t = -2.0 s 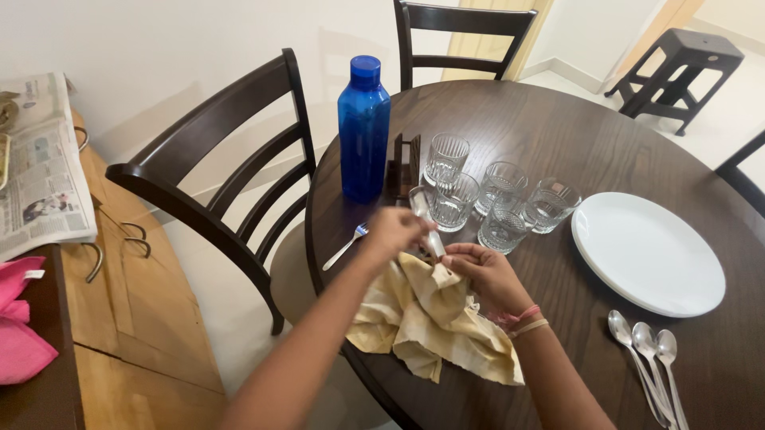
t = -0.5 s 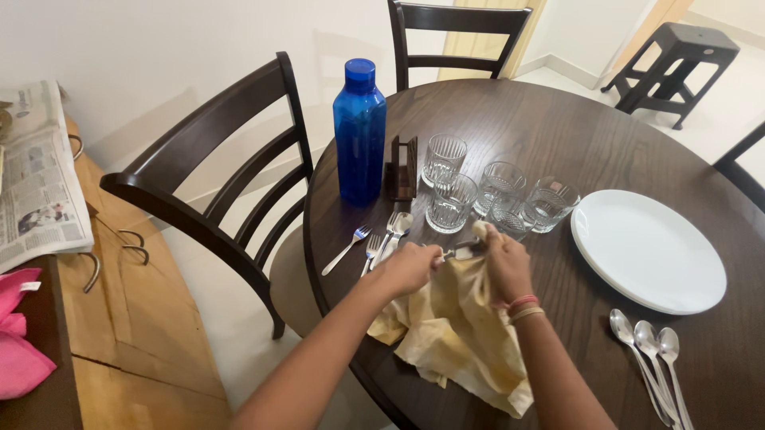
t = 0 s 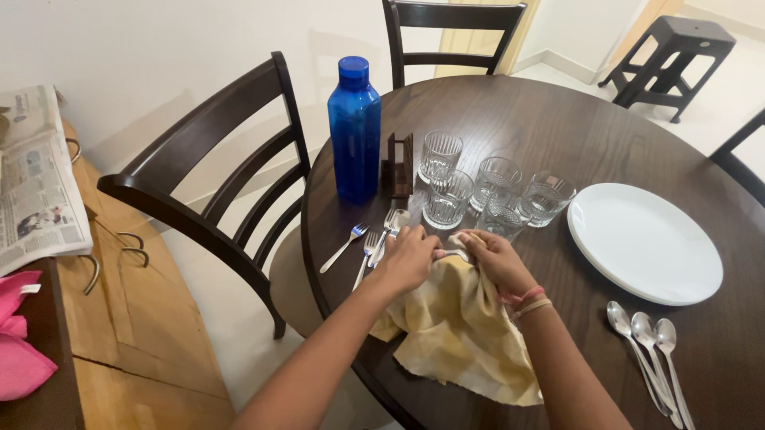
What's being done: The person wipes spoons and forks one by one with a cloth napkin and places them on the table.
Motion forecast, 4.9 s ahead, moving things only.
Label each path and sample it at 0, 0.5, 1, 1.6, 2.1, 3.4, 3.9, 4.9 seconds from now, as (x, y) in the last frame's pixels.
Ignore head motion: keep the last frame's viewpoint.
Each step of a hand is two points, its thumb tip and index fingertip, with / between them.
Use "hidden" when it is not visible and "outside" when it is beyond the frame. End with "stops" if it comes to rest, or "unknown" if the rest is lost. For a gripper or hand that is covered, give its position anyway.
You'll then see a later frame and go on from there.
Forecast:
yellow and white cloth napkin: (460, 328) (451, 336) (437, 315) (437, 315) (437, 315) (437, 315) (432, 312) (444, 288)
steel spoon: (446, 251) (457, 235) (597, 266) (680, 362) (669, 357) (648, 354) stops
steel fork: (343, 248) (343, 248) (343, 248) (343, 248) (343, 248) (347, 239) (341, 227) (407, 255)
left hand: (444, 252)/(436, 251) (438, 244)/(438, 249) (521, 264)/(523, 270) (578, 301)/(574, 306) (564, 291)/(561, 298) (346, 249)/(333, 241) (339, 238)/(332, 239) (404, 261)/(406, 264)
right hand: (461, 238)/(451, 239) (460, 248)/(449, 246) (593, 266)/(579, 267) (683, 370)/(678, 366) (660, 360)/(664, 360) (419, 237)/(419, 233) (398, 258)/(410, 260) (428, 235)/(428, 231)

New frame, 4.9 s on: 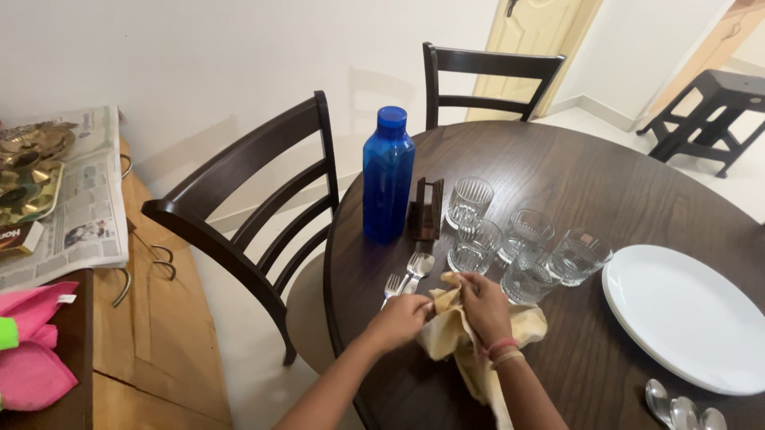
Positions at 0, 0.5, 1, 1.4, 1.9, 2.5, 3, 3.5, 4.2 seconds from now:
yellow and white cloth napkin: (470, 337) (476, 341) (476, 348) (485, 363) (484, 357) (470, 349) (465, 349) (471, 357) (474, 342)
steel fork: (435, 300) (454, 298) (468, 328) (480, 353) (462, 352) (460, 310) (458, 274) (449, 262) hidden
left hand: (431, 305)/(432, 309) (448, 300)/(451, 302) (463, 295)/(465, 296) (463, 282)/(457, 277) (470, 289)/(462, 289) (457, 270)/(453, 266) (457, 255)/(448, 254) (446, 239)/(440, 242) (459, 292)/(468, 297)
right hand: (458, 280)/(457, 275) (477, 290)/(470, 277) (486, 272)/(472, 270) (477, 288)/(462, 292) (466, 301)/(459, 301) (481, 288)/(467, 288) (454, 293)/(445, 310) (460, 301)/(444, 306) (491, 278)/(481, 281)

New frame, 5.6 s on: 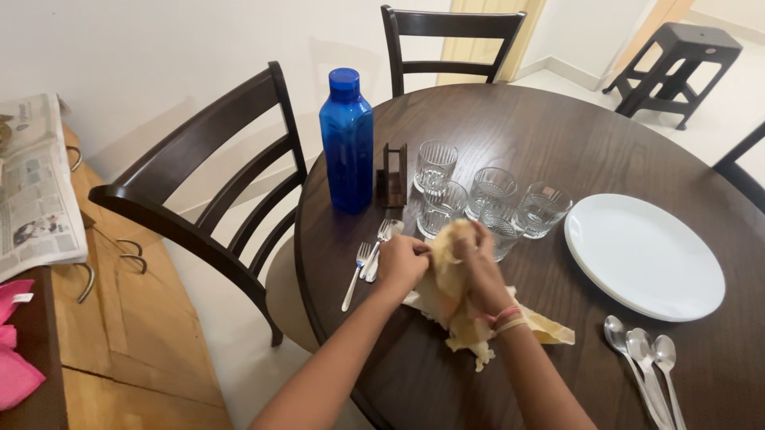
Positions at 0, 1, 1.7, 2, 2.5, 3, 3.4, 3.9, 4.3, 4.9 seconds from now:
yellow and white cloth napkin: (460, 293) (454, 306) (450, 308) (451, 308) (452, 317) (448, 311) (445, 309) (451, 315) (455, 315) (465, 315)
steel fork: hidden (437, 269) (425, 259) (421, 255) (430, 271) (407, 239) (409, 244) (400, 241) (386, 227) (471, 240)
left hand: (428, 252)/(429, 245) (429, 263)/(426, 258) (420, 224)/(417, 226) (416, 223)/(414, 225) (420, 238)/(417, 243) (400, 213)/(400, 216) (405, 218)/(405, 221) (380, 208)/(385, 208) (356, 192)/(359, 196) (445, 211)/(447, 216)
right hand: (477, 235)/(478, 231) (443, 241)/(428, 256) (423, 254)/(411, 258) (422, 264)/(413, 262) (435, 248)/(416, 251) (421, 260)/(419, 251) (418, 255)/(415, 254) (422, 267)/(417, 269) (432, 273)/(426, 279) (470, 257)/(472, 243)

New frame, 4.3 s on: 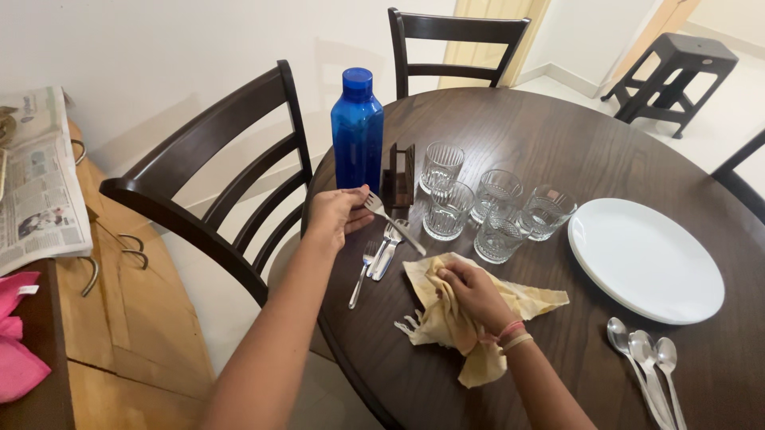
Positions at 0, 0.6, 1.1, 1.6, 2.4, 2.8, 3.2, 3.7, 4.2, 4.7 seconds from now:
yellow and white cloth napkin: (460, 313) (470, 313) (470, 313) (470, 313) (470, 313) (470, 313) (473, 315) (459, 299) (457, 298) (465, 301)
steel fork: (396, 225) (480, 237) (621, 294) (665, 374) (667, 380) stops
steel fork: (361, 278) (361, 278) (361, 278) (361, 278) (361, 278) (367, 257) (362, 253) (418, 258) (429, 257) (448, 258)
left hand: (365, 190)/(367, 194) (453, 210)/(454, 216) (554, 292)/(541, 288) (543, 285)/(536, 278) (433, 237)/(429, 235) (364, 269)/(350, 261) (360, 258)/(349, 257) (422, 263)/(420, 259) (430, 256)/(425, 254) (446, 269)/(439, 263)
right hand: (439, 270)/(432, 277) (478, 255)/(480, 242) (619, 305)/(613, 300) (672, 371)/(676, 374) (508, 251)/(512, 250) (444, 257)/(455, 251) (482, 267)/(484, 266) (433, 246)/(439, 240) (451, 234)/(454, 233) (476, 228)/(457, 244)

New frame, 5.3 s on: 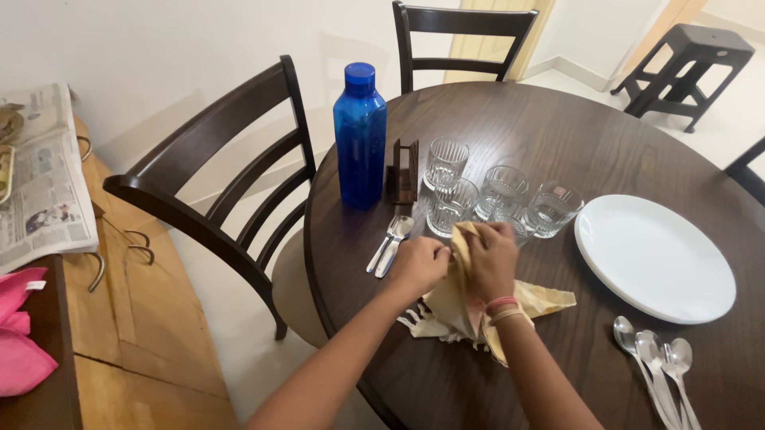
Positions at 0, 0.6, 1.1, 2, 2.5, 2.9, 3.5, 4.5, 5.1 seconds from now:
yellow and white cloth napkin: (464, 296) (457, 294) (464, 309) (453, 296) (446, 283) (436, 286) (434, 293) stops
steel fork: hidden hidden (449, 266) (431, 265) (444, 260) (403, 230) (398, 233) (407, 242) (395, 223)
left hand: (447, 250)/(445, 259) (442, 245)/(441, 253) (446, 260)/(450, 254) (436, 250)/(426, 254) (431, 232)/(429, 233) (405, 214)/(406, 216) (403, 225)/(402, 225) (408, 219)/(408, 220) (383, 194)/(386, 200)
right hand: (470, 231)/(469, 224) (455, 238)/(453, 224) (471, 232)/(455, 239) (443, 232)/(430, 240) (462, 220)/(444, 220) (421, 252)/(417, 260) (409, 256)/(408, 266) (406, 265)/(403, 272) (414, 265)/(406, 269)

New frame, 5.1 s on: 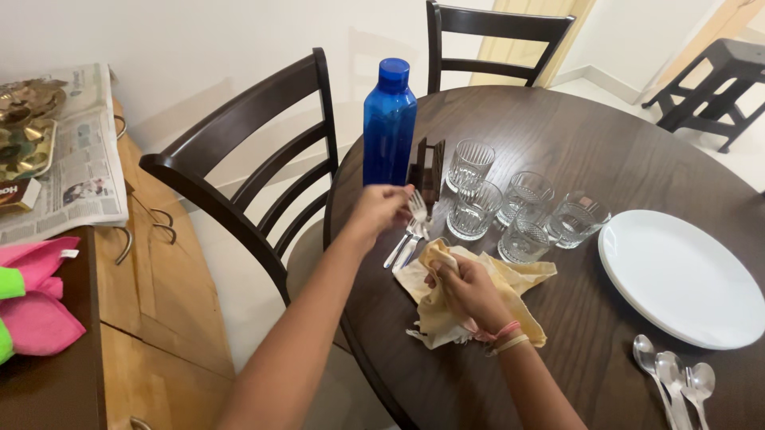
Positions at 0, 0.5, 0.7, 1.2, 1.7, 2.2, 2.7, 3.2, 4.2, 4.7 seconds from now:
yellow and white cloth napkin: (454, 299) (460, 291) (464, 292) (468, 287) (463, 296) (463, 291) (463, 287) (460, 290) (451, 291) (450, 295)
steel fork: (422, 221) (419, 231) (426, 239) (443, 262) (445, 248) (449, 252) (457, 249) (455, 255) (445, 279) (452, 270)
left hand: (410, 191)/(411, 198) (414, 229)/(428, 237) (443, 255)/(443, 262) (433, 265)/(444, 263) (449, 251)/(449, 247) (443, 251)/(446, 250) (453, 253)/(454, 259) (455, 254)/(453, 263) (443, 232)/(434, 227) (436, 232)/(435, 234)
right hand: (436, 264)/(427, 268) (468, 239)/(458, 242) (456, 240)/(453, 233) (491, 233)/(503, 220) (457, 246)/(460, 241) (477, 237)/(478, 238) (480, 228)/(467, 232) (477, 232)/(456, 240) (459, 247)/(443, 242) (448, 247)/(436, 250)

